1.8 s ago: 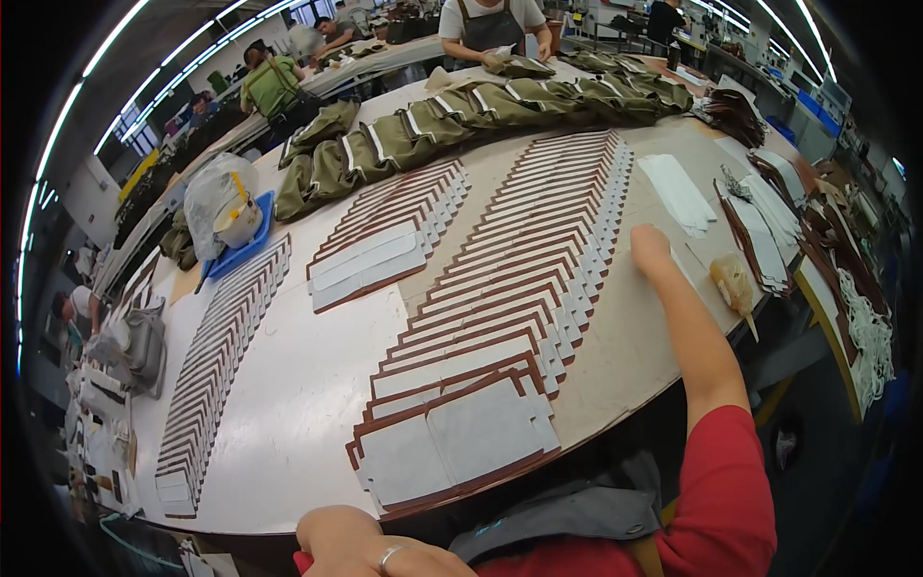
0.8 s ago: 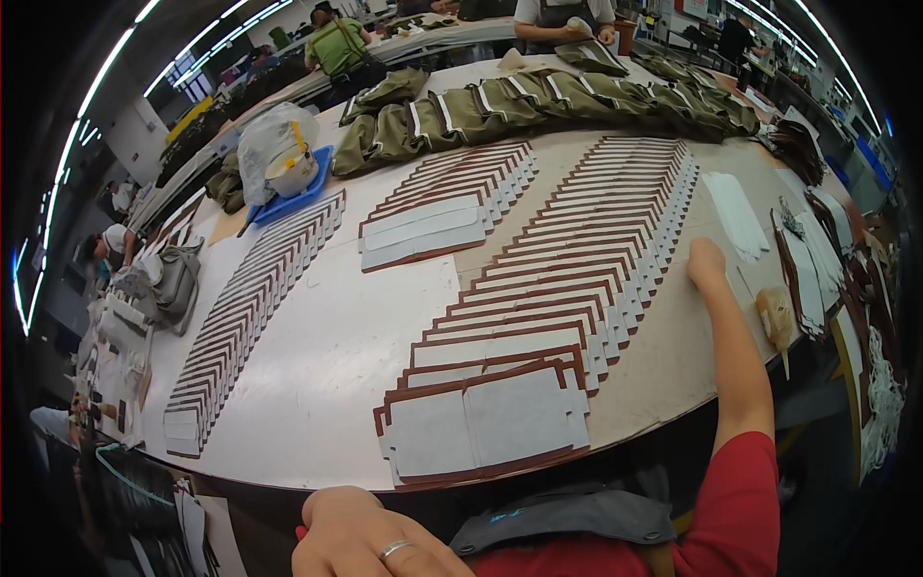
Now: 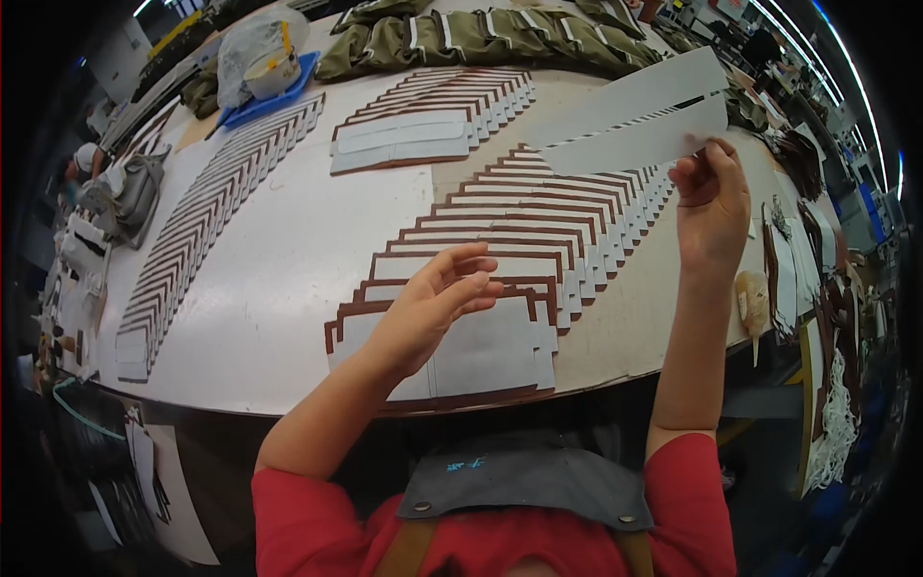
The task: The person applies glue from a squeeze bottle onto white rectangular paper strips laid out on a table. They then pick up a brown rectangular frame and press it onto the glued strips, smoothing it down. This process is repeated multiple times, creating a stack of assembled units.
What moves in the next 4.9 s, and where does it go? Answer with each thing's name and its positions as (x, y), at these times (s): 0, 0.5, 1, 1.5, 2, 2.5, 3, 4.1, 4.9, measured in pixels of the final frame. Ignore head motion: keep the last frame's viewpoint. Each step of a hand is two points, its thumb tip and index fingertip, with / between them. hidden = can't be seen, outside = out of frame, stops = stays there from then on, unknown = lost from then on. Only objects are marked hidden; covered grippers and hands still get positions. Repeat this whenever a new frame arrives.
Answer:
white slotted paper strip: (635, 118) (505, 228) (434, 334) (438, 344) stops
left hand: (480, 275)/(486, 250) (416, 278)/(421, 269) (359, 373)/(336, 375) (366, 374)/(366, 352) (370, 377)/(367, 347) (367, 376)/(365, 346) (369, 367)/(369, 340) (429, 376)/(436, 355) (425, 369)/(434, 348)
right hand: (720, 151)/(710, 139) (626, 223)/(620, 213) (546, 336)/(554, 327) (535, 362)/(527, 339) (539, 364)/(528, 341) (534, 362)/(521, 332) (538, 333)/(529, 308) (458, 315)/(455, 309) (473, 349)/(454, 328)

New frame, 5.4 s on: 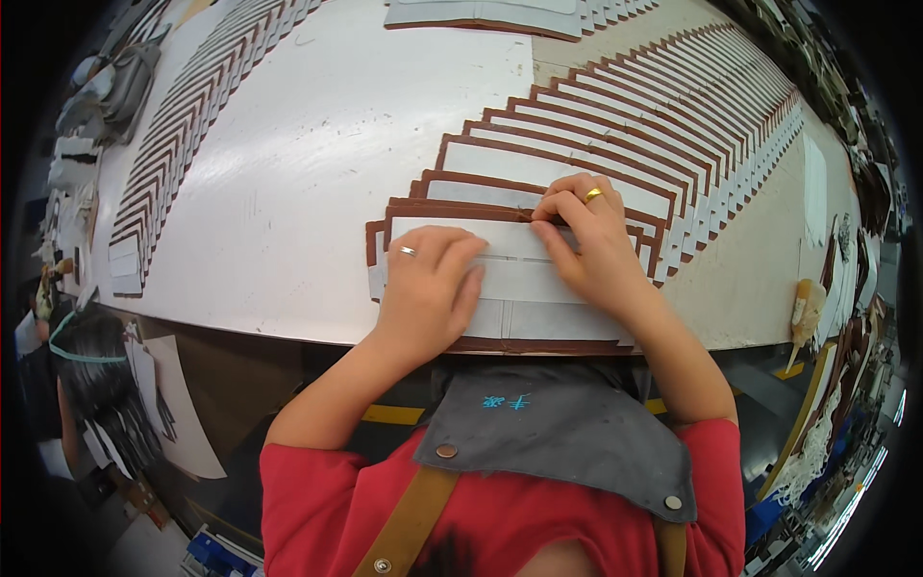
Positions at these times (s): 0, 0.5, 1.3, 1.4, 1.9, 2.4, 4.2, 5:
white slotted paper strip: (508, 257) (477, 216) outside outside outside outside outside outside
brown-edged rectangular panel: (508, 306) (472, 255) (472, 17) (473, 15) (471, 10) (471, 10) (535, 18) (535, 18)
left hand: (465, 268)/(469, 234) (369, 180)/(356, 143) (380, 3)/outside (382, 2)/outside (387, 8)/outside (439, 20)/(438, 10) (566, 91)/(593, 85) (764, 243)/(754, 227)
right hand: (543, 228)/(546, 217) (595, 219)/(600, 203) (565, 8)/outside (566, 8)/outside (562, 7)/(557, 4) outside (783, 191)/(789, 191) (749, 249)/(744, 249)

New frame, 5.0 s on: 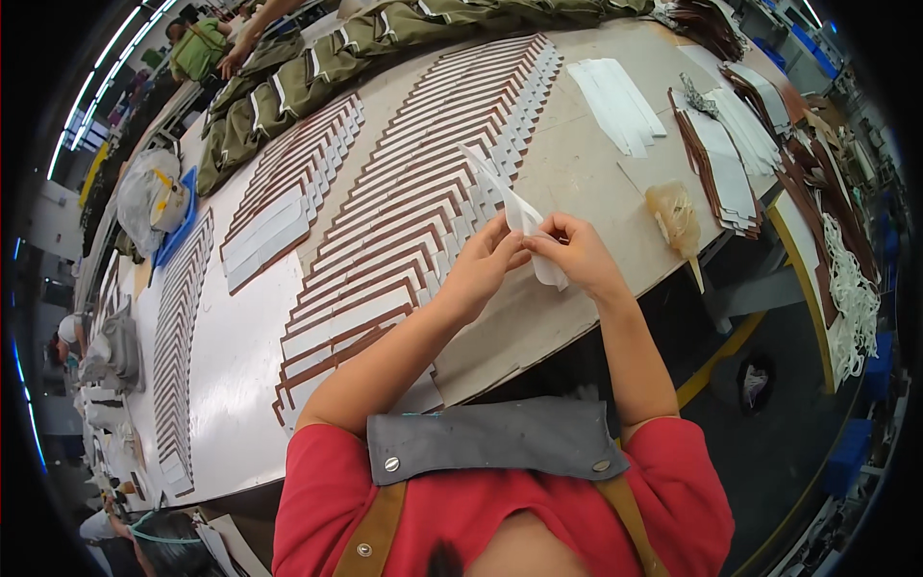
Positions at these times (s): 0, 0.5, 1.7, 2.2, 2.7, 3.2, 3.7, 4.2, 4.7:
white slotted paper strip: (519, 216) (542, 208) (484, 228) (481, 179) (562, 144) (528, 220) (528, 220) (527, 221) (524, 236)
white slotted paper strip: (512, 213) (475, 229) (399, 229) (204, 205) (421, 181) (452, 229) (415, 199) (472, 237) (464, 248)
white slotted paper strip: (515, 215) (483, 232) (419, 228) (212, 207) (425, 185) (460, 236) (630, 117) (585, 181) (585, 181)
left hand: (520, 229)/(526, 216) (454, 233)/(457, 242) (358, 228)/(343, 225) (167, 251)/(173, 240) (407, 200)/(407, 203) (465, 251)/(460, 251) (379, 194)/(373, 183) (456, 259)/(441, 234) (449, 265)/(440, 246)
right hand: (528, 241)/(531, 242) (567, 220)/(559, 216) (506, 242)/(511, 233) (509, 235)/(515, 226) (598, 188)/(589, 176) (475, 278)/(480, 247) (681, 142)/(674, 128) (570, 232)/(578, 228) (551, 248)/(563, 245)

